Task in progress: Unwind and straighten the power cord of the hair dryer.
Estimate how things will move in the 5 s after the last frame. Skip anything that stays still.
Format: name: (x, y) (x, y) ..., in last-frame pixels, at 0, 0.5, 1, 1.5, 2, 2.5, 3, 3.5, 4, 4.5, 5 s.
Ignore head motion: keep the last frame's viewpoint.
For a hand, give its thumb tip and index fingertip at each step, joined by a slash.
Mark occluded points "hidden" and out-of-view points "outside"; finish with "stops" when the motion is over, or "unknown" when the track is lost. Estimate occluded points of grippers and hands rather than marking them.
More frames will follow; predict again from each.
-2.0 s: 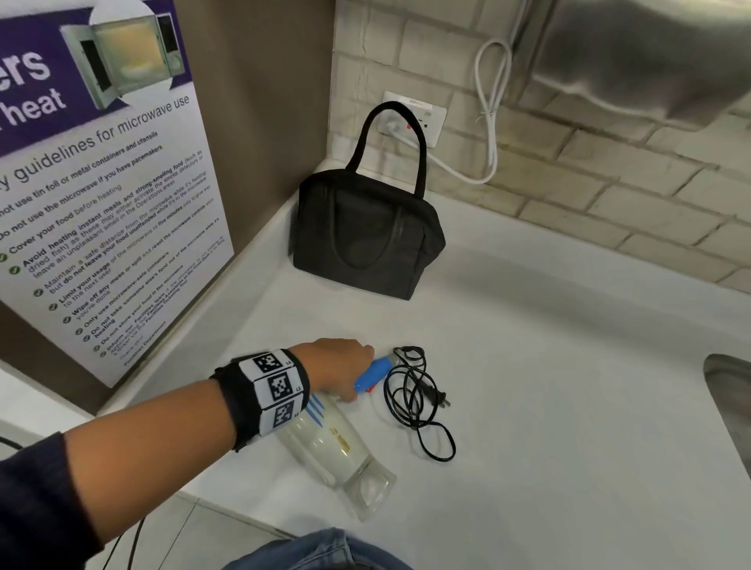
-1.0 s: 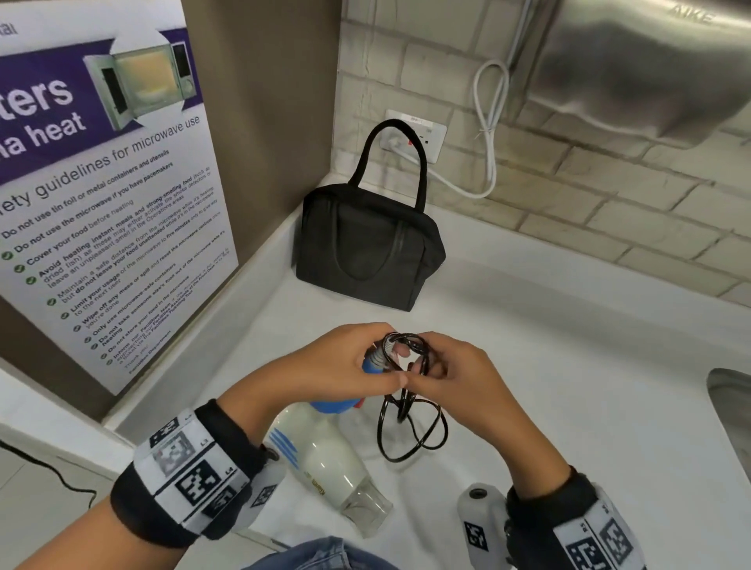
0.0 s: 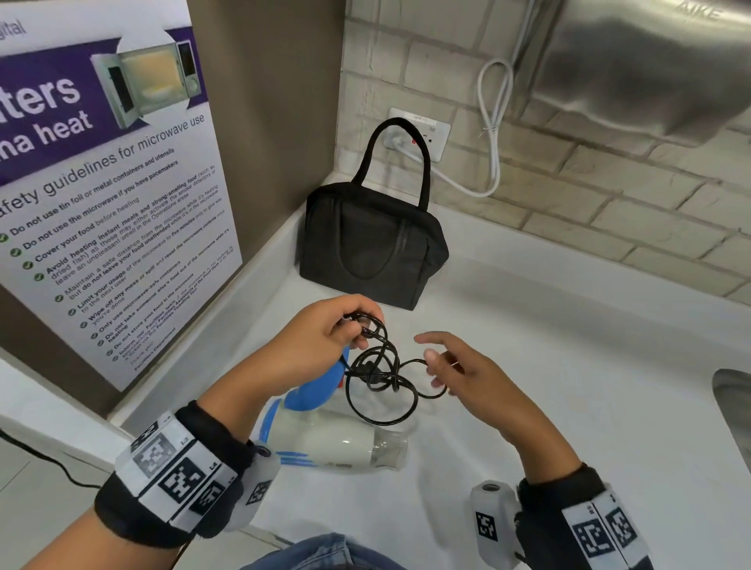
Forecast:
white and blue hair dryer: (319, 430) (317, 432) (317, 430) (317, 429) (319, 431) (321, 437) (319, 444) (321, 457) (319, 455) (311, 463) (302, 448)
black hair dryer power cord: (379, 369) (389, 366) (391, 361) (387, 363) (383, 377) (383, 334) (414, 360) (387, 362) (386, 323) (414, 347) (386, 351)
left hand: (355, 320)/(386, 321) (356, 317)/(384, 312) (342, 312)/(371, 310) (348, 313)/(376, 306) (364, 304)/(385, 303) (359, 316)/(382, 291) (363, 327)/(362, 307) (377, 322)/(393, 327) (364, 309)/(377, 317) (367, 327)/(394, 329) (341, 281)/(365, 307)
right hand: (424, 352)/(411, 342) (409, 355)/(418, 374) (429, 375)/(431, 370) (435, 361)/(428, 365) (372, 368)/(368, 356) (343, 365)/(357, 357) (400, 306)/(395, 317) (381, 369)/(387, 371) (394, 347)/(398, 356) (419, 263)/(409, 265) (450, 301)/(443, 308)

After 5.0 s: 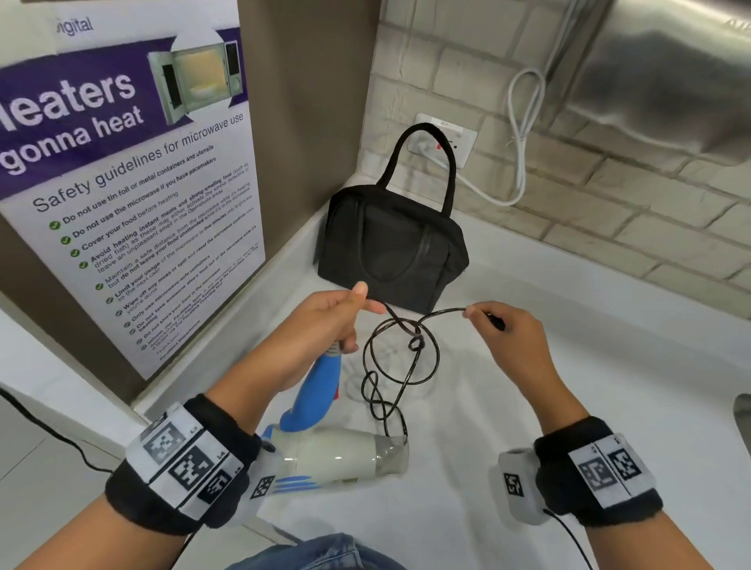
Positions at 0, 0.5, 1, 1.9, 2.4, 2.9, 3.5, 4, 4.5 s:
white and blue hair dryer: (322, 448) (321, 446) (320, 443) (317, 453) (319, 463) (326, 479) (322, 483) (315, 480) (313, 466)
black hair dryer power cord: (400, 355) (399, 354) (403, 331) (405, 326) (398, 322) (422, 333) (395, 318) stops
left hand: (367, 283)/(389, 311) (342, 274)/(368, 280) (307, 277)/(328, 274) (281, 304)/(294, 298) (290, 307)/(299, 298) (329, 304)/(344, 321) (315, 320)/(325, 340) (286, 323)/(295, 333) (301, 329)/(318, 340)
right hand: (471, 309)/(464, 315) (483, 345)/(473, 350) (497, 369)/(490, 385) (503, 408)/(496, 392) (433, 346)/(422, 333) (339, 306)/(340, 319) (379, 331)/(376, 344) (406, 338)/(407, 349) (410, 339)/(401, 347)

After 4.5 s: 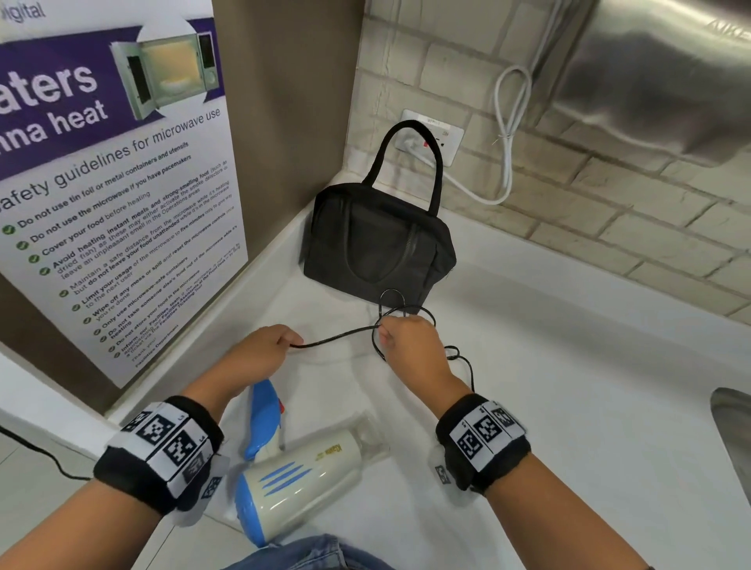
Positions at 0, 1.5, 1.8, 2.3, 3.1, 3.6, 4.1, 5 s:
black hair dryer power cord: (381, 323) (359, 334) (378, 314) (377, 350) (376, 303) (376, 281) (390, 314) (381, 317)
left hand: (286, 331)/(303, 342) (264, 354)/(265, 374) (273, 340)/(296, 318) (347, 321)/(368, 327) (324, 293)/(334, 321) (311, 319)/(326, 339) (375, 323)/(372, 316) (322, 306)/(335, 329)
right hand: (397, 340)/(388, 348) (401, 346)/(394, 353) (405, 312)/(406, 321) (380, 317)/(372, 330) (421, 318)/(417, 328) (431, 292)/(415, 303) (406, 326)/(389, 333) (427, 338)/(419, 342)

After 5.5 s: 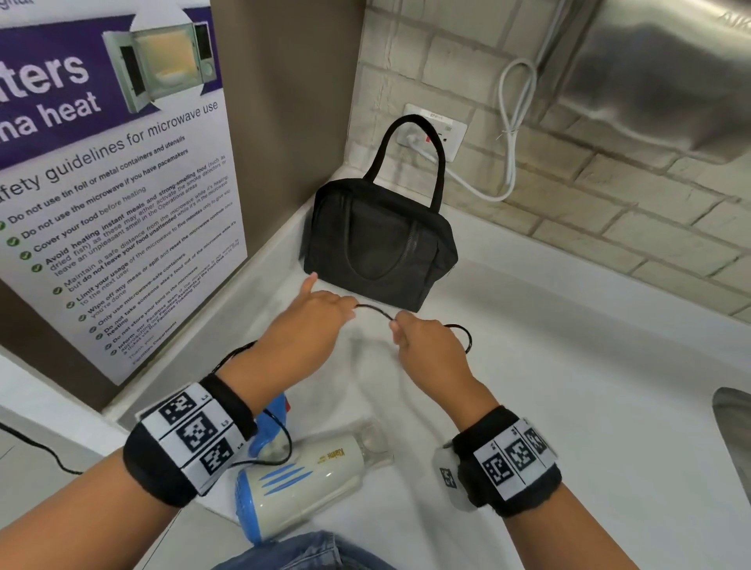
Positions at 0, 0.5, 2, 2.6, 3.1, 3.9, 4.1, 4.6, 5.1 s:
black hair dryer power cord: (375, 309) (379, 327) (381, 318) (380, 310) (373, 317) (386, 290) (393, 301) (398, 316) (385, 303)
left hand: (327, 319)/(355, 295) (351, 321)/(364, 339) (381, 324)/(378, 338) (331, 303)/(340, 327) (314, 311)/(324, 335) (387, 323)/(388, 286) (392, 315)/(399, 293) (388, 311)/(390, 308) (374, 294)/(376, 293)
right hand: (399, 322)/(400, 330) (406, 333)/(398, 344) (395, 312)/(394, 325) (439, 340)/(424, 339) (427, 333)/(423, 345) (409, 324)/(407, 316) (413, 320)/(412, 320) (434, 307)/(409, 316) (418, 341)/(405, 344)

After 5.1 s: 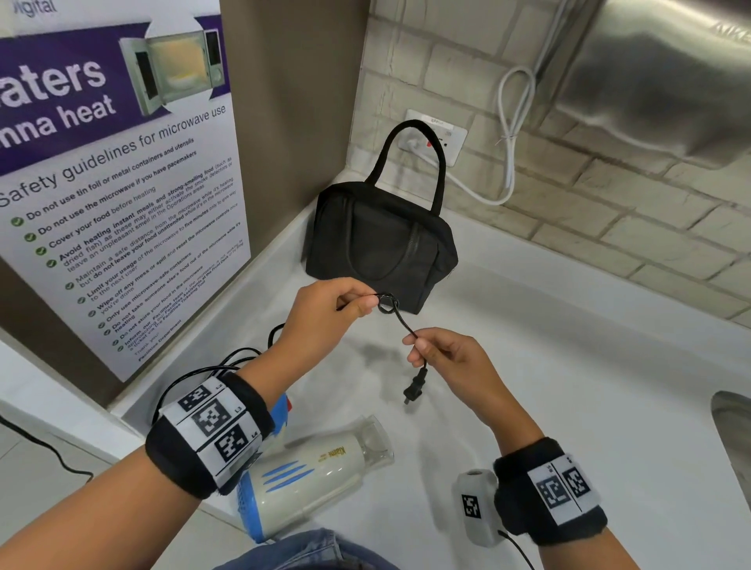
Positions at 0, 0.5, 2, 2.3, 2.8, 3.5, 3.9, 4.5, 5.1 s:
black hair dryer power cord: (386, 303) (383, 298) (375, 291) (375, 290) (378, 292) (376, 291) (379, 298) (403, 324) (409, 326)
left hand: (376, 295)/(377, 293) (372, 292)/(375, 281) (368, 290)/(373, 269) (370, 295)/(377, 262) (370, 295)/(372, 256) (376, 304)/(382, 288) (377, 309)/(384, 303) (404, 332)/(405, 330) (390, 300)/(393, 308)
right hand: (419, 341)/(405, 344) (415, 340)/(404, 335) (399, 323)/(386, 331) (393, 317)/(395, 312) (407, 320)/(407, 301) (394, 316)/(386, 298) (395, 319)/(397, 304) (418, 318)/(421, 324) (404, 329)/(405, 283)

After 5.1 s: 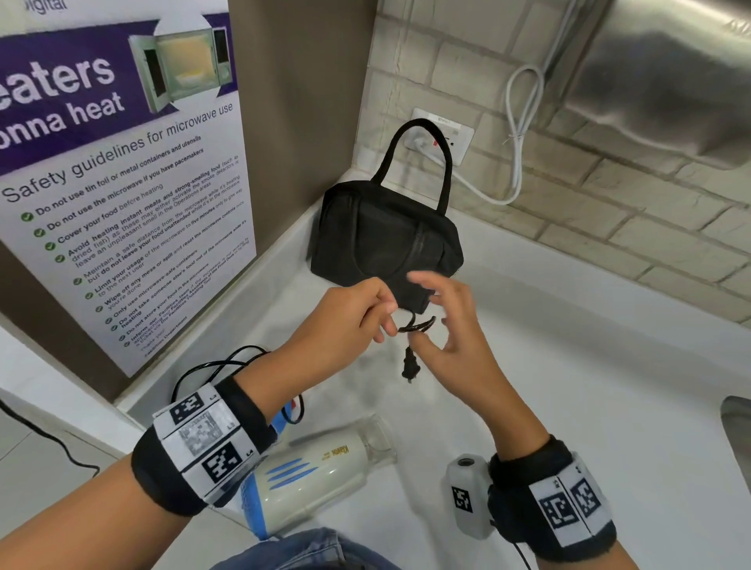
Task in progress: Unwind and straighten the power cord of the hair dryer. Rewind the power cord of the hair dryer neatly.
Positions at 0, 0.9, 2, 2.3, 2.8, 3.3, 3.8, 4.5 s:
black hair dryer power cord: (413, 326) (386, 295) (380, 302) (367, 297) (385, 322) (349, 362) (282, 347) (341, 320)
left hand: (395, 299)/(398, 307) (379, 294)/(380, 301) (326, 289)/(331, 315) (327, 300)/(341, 288) (369, 338)/(375, 324) (307, 346)/(314, 342) (277, 401)/(239, 414) (283, 403)/(263, 412)
right hand: (408, 328)/(410, 282) (435, 315)/(417, 298) (451, 323)/(446, 343) (463, 338)/(449, 352) (494, 374)/(492, 379) (460, 342)/(467, 327) (286, 377)/(286, 358) (384, 252)/(368, 261)

